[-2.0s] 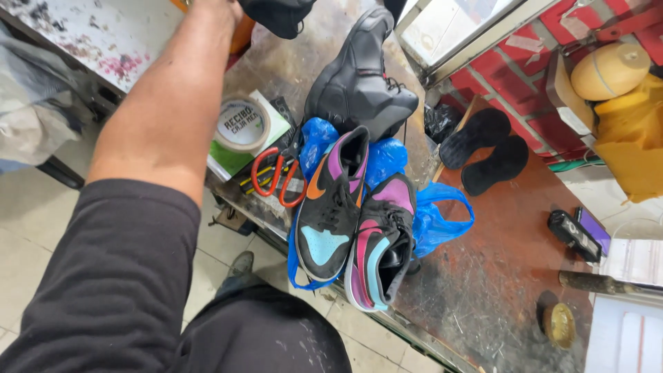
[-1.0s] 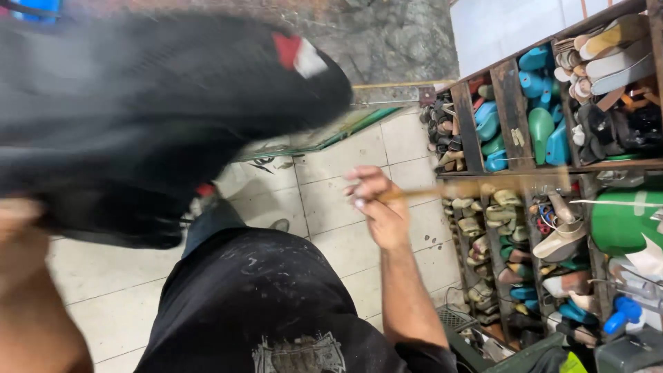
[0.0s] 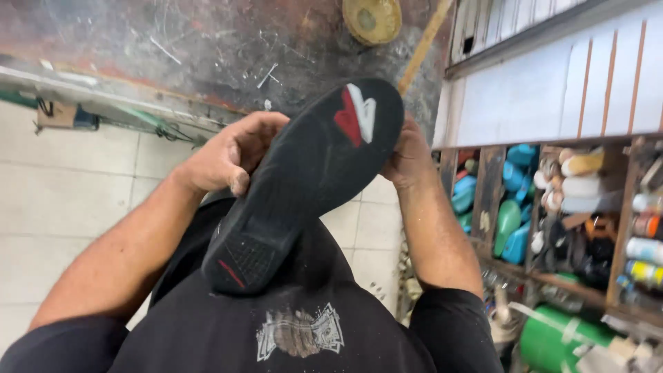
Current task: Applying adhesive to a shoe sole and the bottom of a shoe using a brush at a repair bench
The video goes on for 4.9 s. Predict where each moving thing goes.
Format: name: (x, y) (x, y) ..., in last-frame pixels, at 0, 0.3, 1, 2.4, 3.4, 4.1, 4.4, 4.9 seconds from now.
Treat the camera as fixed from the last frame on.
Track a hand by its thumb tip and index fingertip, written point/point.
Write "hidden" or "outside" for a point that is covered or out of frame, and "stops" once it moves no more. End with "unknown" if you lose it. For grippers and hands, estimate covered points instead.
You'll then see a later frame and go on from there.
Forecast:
black boot with red and white sole logo: (302, 181) (306, 209) (250, 219) (315, 186) (312, 185) (308, 185) (312, 184) (309, 189)
long wooden-handled brush: (423, 50) (462, 60) outside (454, 8) (450, 14) (466, 8) (468, 19) outside
left hand: (238, 185)/(293, 127) (236, 194)/(303, 182) (196, 178)/(253, 180) (277, 141)/(302, 158) (276, 138)/(300, 163) (273, 139)/(294, 151) (279, 136)/(297, 154) (279, 141)/(301, 144)
right hand: (364, 124)/(364, 93) (421, 75)/(411, 83) (382, 8)/(390, 3) (363, 73)/(375, 59) (354, 81)/(368, 67) (372, 71)/(389, 62) (369, 71)/(382, 65) (411, 0)/outside

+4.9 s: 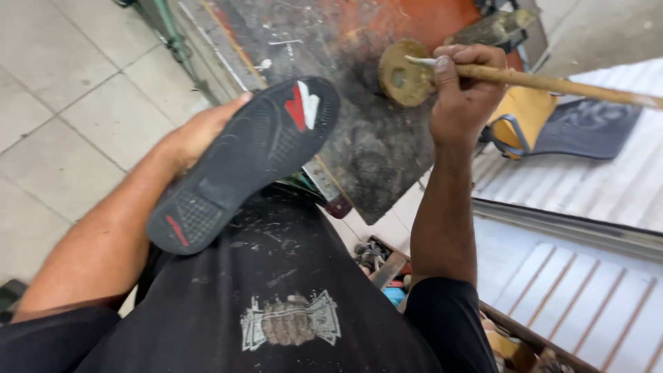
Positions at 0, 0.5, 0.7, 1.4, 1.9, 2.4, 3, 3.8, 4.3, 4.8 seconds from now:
long wooden-handled brush: (534, 81) (524, 52) (525, 49) (437, 89) (409, 114) (432, 102) (429, 120) (469, 79) (531, 101) (484, 49)
left hand: (249, 94)/(270, 120) (232, 99)/(261, 118) (233, 91)/(263, 123) (249, 96)/(259, 141) (251, 98)/(259, 144) (251, 96)/(261, 145) (240, 98)/(260, 143) (244, 100)/(253, 142) (240, 97)/(249, 138) (238, 98)/(254, 127)
right hand: (444, 57)/(463, 62) (420, 68)/(428, 72) (427, 59)/(435, 59) (334, 86)/(353, 82) (274, 125)/(294, 121) (322, 98)/(337, 101) (308, 144)/(322, 139) (374, 64)/(386, 70) (435, 76)/(447, 78) (422, 60)/(430, 61)

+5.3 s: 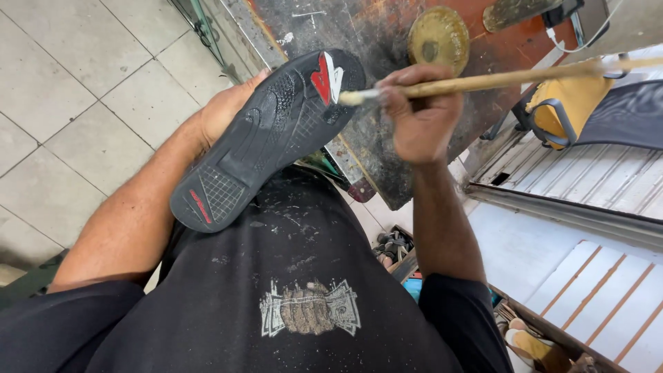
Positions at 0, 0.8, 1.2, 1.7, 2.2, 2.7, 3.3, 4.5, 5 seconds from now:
long wooden-handled brush: (502, 80) (471, 150) (497, 95) (440, 143) (498, 122) (522, 63) (497, 137) (545, 22) (554, 47)
right hand: (387, 87)/(400, 84) (355, 128)/(349, 151) (397, 80)/(409, 85) (385, 120)/(384, 139) (385, 107)/(398, 117) (401, 59)/(413, 64) (364, 132)/(379, 149) (447, 40)/(464, 37) (499, 29)/(516, 32)

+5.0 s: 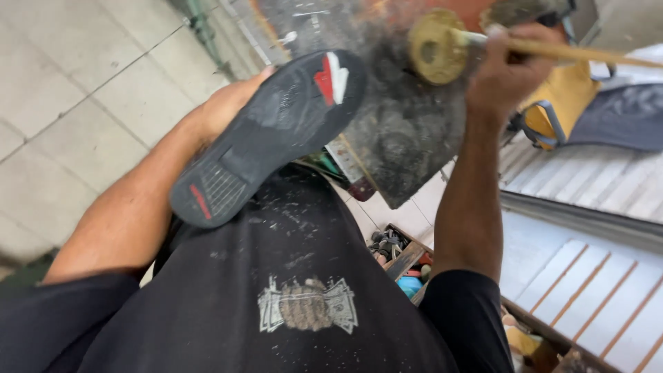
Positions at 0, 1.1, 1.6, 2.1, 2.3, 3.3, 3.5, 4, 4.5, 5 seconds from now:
long wooden-handled brush: (554, 51) (436, 74) (441, 93) (473, 183) (501, 129) (562, 29) (520, 27) (547, 80) (525, 46) (487, 54)
left hand: (272, 65)/(284, 108) (269, 70)/(287, 120) (268, 69)/(287, 120) (275, 66)/(285, 113) (272, 69)/(287, 112) (262, 73)/(262, 112) (260, 81)/(271, 101) (273, 69)/(279, 116) (274, 71)/(272, 118) (274, 69)/(271, 116)
right hand: (501, 32)/(518, 36) (324, 64)/(342, 63) (329, 116)/(348, 108) (339, 167)/(356, 167) (400, 104)/(404, 113) (450, 38)/(465, 42) (453, 34)/(470, 37) (443, 55)/(452, 59) (393, 35)/(409, 38) (350, 51)/(352, 47)

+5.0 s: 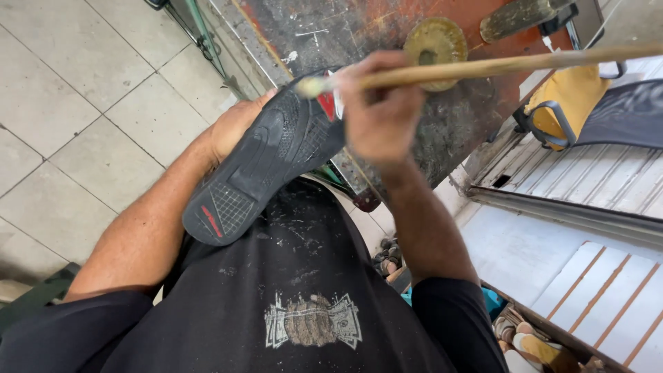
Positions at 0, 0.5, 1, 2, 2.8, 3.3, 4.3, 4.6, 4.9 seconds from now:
long wooden-handled brush: (482, 68) (519, 66) (498, 144) (512, 34) (404, 157) (326, 172) (401, 70) (403, 85) (403, 85)
grimy adhesive bottle with nozzle: (523, 16) (523, 16) (523, 16) (523, 16) (523, 16) (523, 16) (523, 16) (538, 14) (537, 10)
left hand: (276, 88)/(274, 132) (276, 90)/(279, 132) (277, 87)/(283, 131) (266, 92)/(284, 113) (274, 89)/(293, 134) (277, 92)/(279, 142) (267, 104)/(281, 102) (262, 109)/(276, 99) (266, 112)/(277, 98)
right hand: (348, 70)/(350, 66) (414, 53)/(424, 56) (402, 126)/(419, 130) (450, 50)/(461, 48) (334, 138)/(354, 130) (273, 161)/(278, 149) (396, 144)/(415, 126) (502, 33)/(573, 7) (496, 26)/outside

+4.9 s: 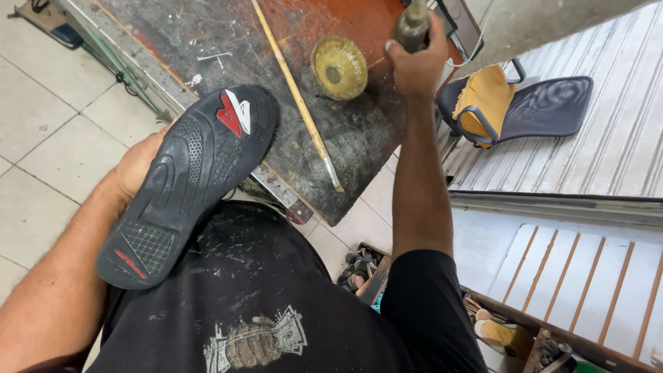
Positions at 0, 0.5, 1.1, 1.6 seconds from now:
grimy adhesive bottle with nozzle: (412, 27) (373, 64) (367, 61) (372, 66)
left hand: (184, 140)/(197, 126) (192, 157)/(198, 119) (193, 160)/(197, 112) (191, 162)/(195, 113)
right hand: (388, 43)/(425, 12) (394, 72)/(379, 47) (393, 59)/(379, 47) (391, 66)/(386, 54)

